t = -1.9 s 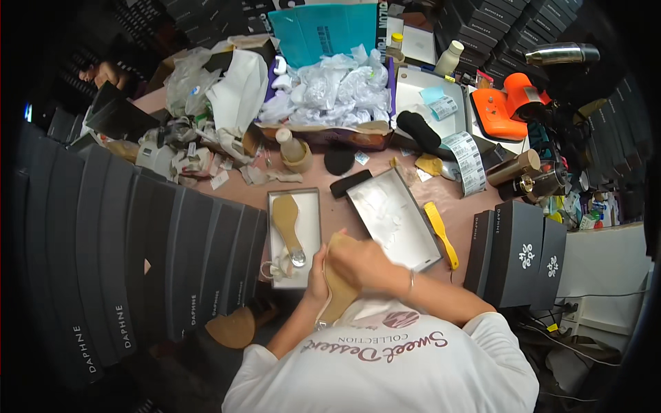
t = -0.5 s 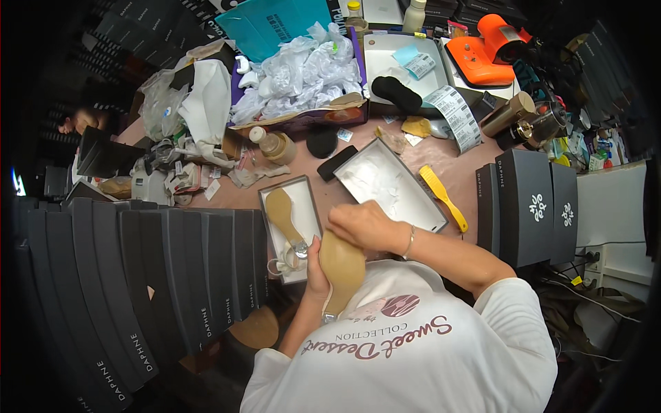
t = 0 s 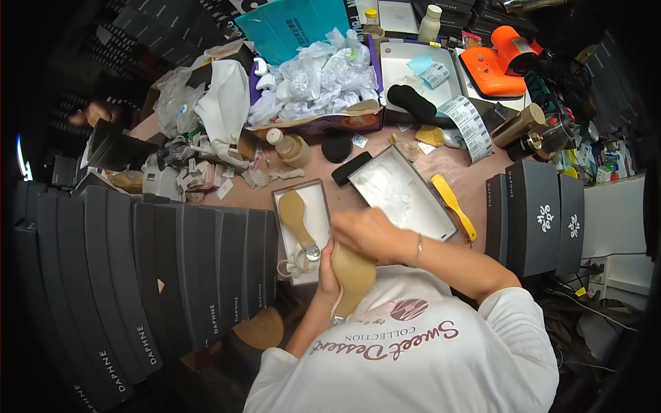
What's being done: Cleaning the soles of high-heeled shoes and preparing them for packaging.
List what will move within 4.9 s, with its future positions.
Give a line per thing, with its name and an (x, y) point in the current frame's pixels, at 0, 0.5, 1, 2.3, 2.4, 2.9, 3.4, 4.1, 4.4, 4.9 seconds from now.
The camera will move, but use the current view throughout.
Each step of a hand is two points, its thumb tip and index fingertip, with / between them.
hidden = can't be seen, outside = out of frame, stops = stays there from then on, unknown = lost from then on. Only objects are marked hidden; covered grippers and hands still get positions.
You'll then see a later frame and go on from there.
cream high-heeled sandal: (351, 277) (343, 274) (349, 277) (335, 260) (336, 260) (358, 268) (356, 262) (366, 262) stops
small yellow cleaning pad: hidden hidden hidden (346, 283) (340, 246) (346, 223) (368, 244) (373, 216) (373, 199) (368, 196)
left hand: (325, 235)/(352, 223) (319, 241)/(343, 223) (329, 240)/(355, 228) (304, 238)/(322, 222) (304, 237)/(323, 220) (327, 225)/(357, 209) (338, 224)/(364, 211) (348, 222)/(375, 214) stops
right hand: (338, 246)/(336, 238) (355, 272)/(356, 266) (353, 263)/(352, 258) (354, 286)/(345, 282) (352, 273)/(342, 265) (352, 240)/(349, 232) (378, 244)/(379, 236) (376, 230)/(380, 222) (369, 230)/(376, 223) (364, 224)/(368, 217)

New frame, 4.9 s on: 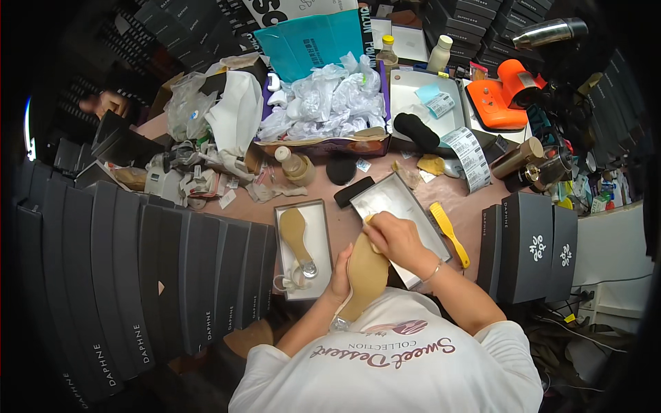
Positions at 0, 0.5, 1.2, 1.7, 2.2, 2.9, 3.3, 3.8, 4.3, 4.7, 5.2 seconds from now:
cream high-heeled sandal: (365, 279) (361, 274) (346, 229) (357, 241) (368, 238) (376, 240) (389, 252) (388, 250) (414, 239) (402, 229) (407, 232)
cream high-heeled sandal: (296, 243) (296, 243) (296, 243) (296, 243) (296, 243) (296, 243) (296, 243) (296, 243) (296, 243) (306, 248) (335, 255)
small yellow cleaning pad: (369, 220) (383, 238) (428, 187) stops
left hand: (347, 245)/(376, 241) (347, 238)/(374, 231) (292, 213)/(315, 191) (346, 258)/(353, 228) (352, 267)/(356, 237) (349, 263)/(349, 248) (353, 239)/(385, 238) (367, 242)/(373, 234) (306, 244)/(295, 234) (306, 241)/(306, 239) (323, 235)/(336, 237)
right hand: (364, 246)/(368, 240) (386, 244)/(392, 240) (360, 263)/(352, 247) (376, 263)/(364, 251) (398, 218)/(395, 192) (418, 229)/(400, 212) (424, 239)/(405, 232) (442, 234)/(429, 228) (414, 268)/(409, 243) (388, 266)/(392, 225) (355, 287)/(349, 248)

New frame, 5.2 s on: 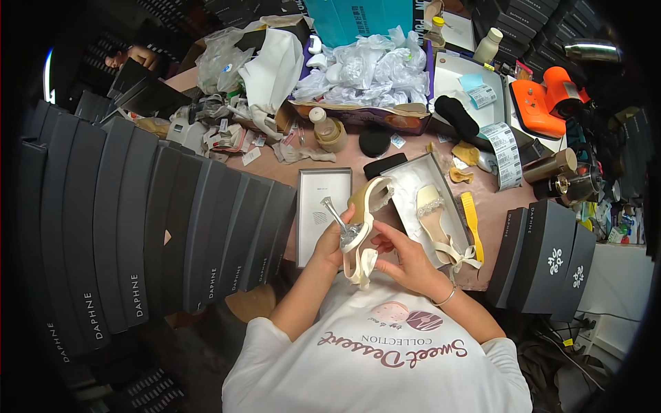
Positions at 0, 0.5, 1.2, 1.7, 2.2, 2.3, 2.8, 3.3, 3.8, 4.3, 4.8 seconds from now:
cream high-heeled sandal: (359, 227) (361, 228) (345, 210) (367, 209) (366, 213) (367, 213) (337, 209) (316, 194) (331, 190) (369, 227) (370, 237)
white foam insert: hidden hidden hidden hidden hidden hidden hidden (332, 71) (345, 182) (365, 251) (366, 261)
left hand: (349, 204)/(363, 209) (345, 217)/(365, 226) (339, 222)/(345, 210) (352, 209)/(361, 191) (361, 218)/(363, 198) (363, 219)/(364, 198) (329, 219)/(344, 200) (322, 209)/(332, 193) (310, 199)/(343, 191) (358, 238)/(375, 233) (364, 240)/(380, 239)
right hand: (375, 265)/(376, 222) (413, 224)/(431, 185) (404, 237)/(394, 228) (406, 240)/(396, 238) (402, 247)/(402, 251) (402, 246)/(403, 252) (386, 245)/(376, 235) (339, 82)/(337, 69) (366, 190)/(353, 168) (383, 268)/(367, 242) (379, 266)/(367, 249)

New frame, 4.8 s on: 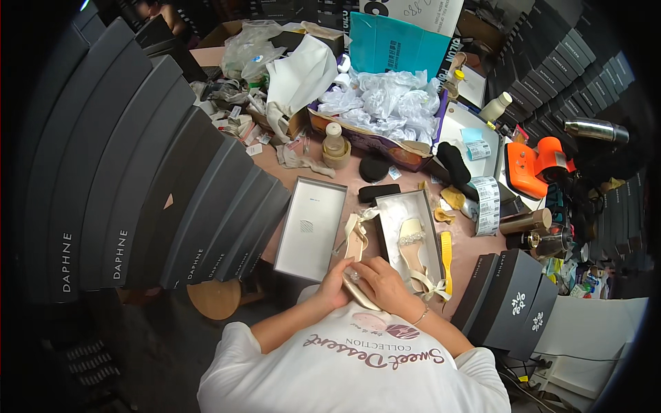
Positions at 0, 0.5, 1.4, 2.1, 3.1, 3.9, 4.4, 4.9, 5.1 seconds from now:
cream high-heeled sandal: (415, 256) (415, 256) (415, 256) (415, 256) (407, 257) (396, 281) (398, 256) (377, 264) (380, 268)
cream high-heeled sandal: (356, 253) (361, 255) (349, 251) (320, 228) (314, 221) stops
white foam insert: hidden hidden hidden hidden (426, 342) (438, 253) (396, 266) (368, 286) (364, 293)
left hand: (349, 255)/(363, 257) (352, 255)/(366, 259) (341, 253)/(353, 251) (303, 258)/(297, 247) (404, 258)/(400, 258) (402, 260)/(419, 266) (381, 240)/(406, 252) (374, 263)/(392, 270) (369, 266)/(387, 275)
right hand: (362, 281)/(354, 263) (361, 293)/(354, 270) (362, 299)/(356, 276) (328, 103)/(334, 98) (419, 348)/(420, 334) (435, 266)/(445, 247) (407, 283)/(410, 265) (380, 302)/(377, 278) (367, 307)/(367, 283)

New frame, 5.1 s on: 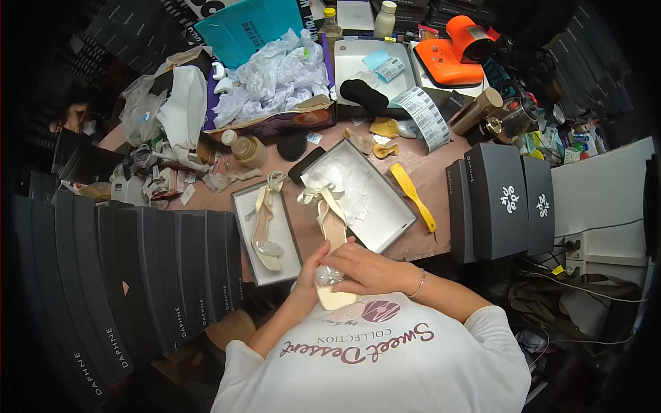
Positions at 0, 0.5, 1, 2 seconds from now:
cream high-heeled sandal: (334, 240) (330, 240) (331, 241) (289, 197)
white foam insert: (327, 273) (335, 270) (341, 274) hidden
white tissue paper: (346, 190) (346, 190) (346, 190) (334, 209)
left hand: (328, 241)/(351, 240) (323, 239)/(339, 231) (329, 242)/(341, 229) (332, 230)/(329, 207)
right hand: (338, 285)/(325, 262) (356, 274)/(339, 249) (359, 281)/(345, 263) (353, 222)/(341, 215)

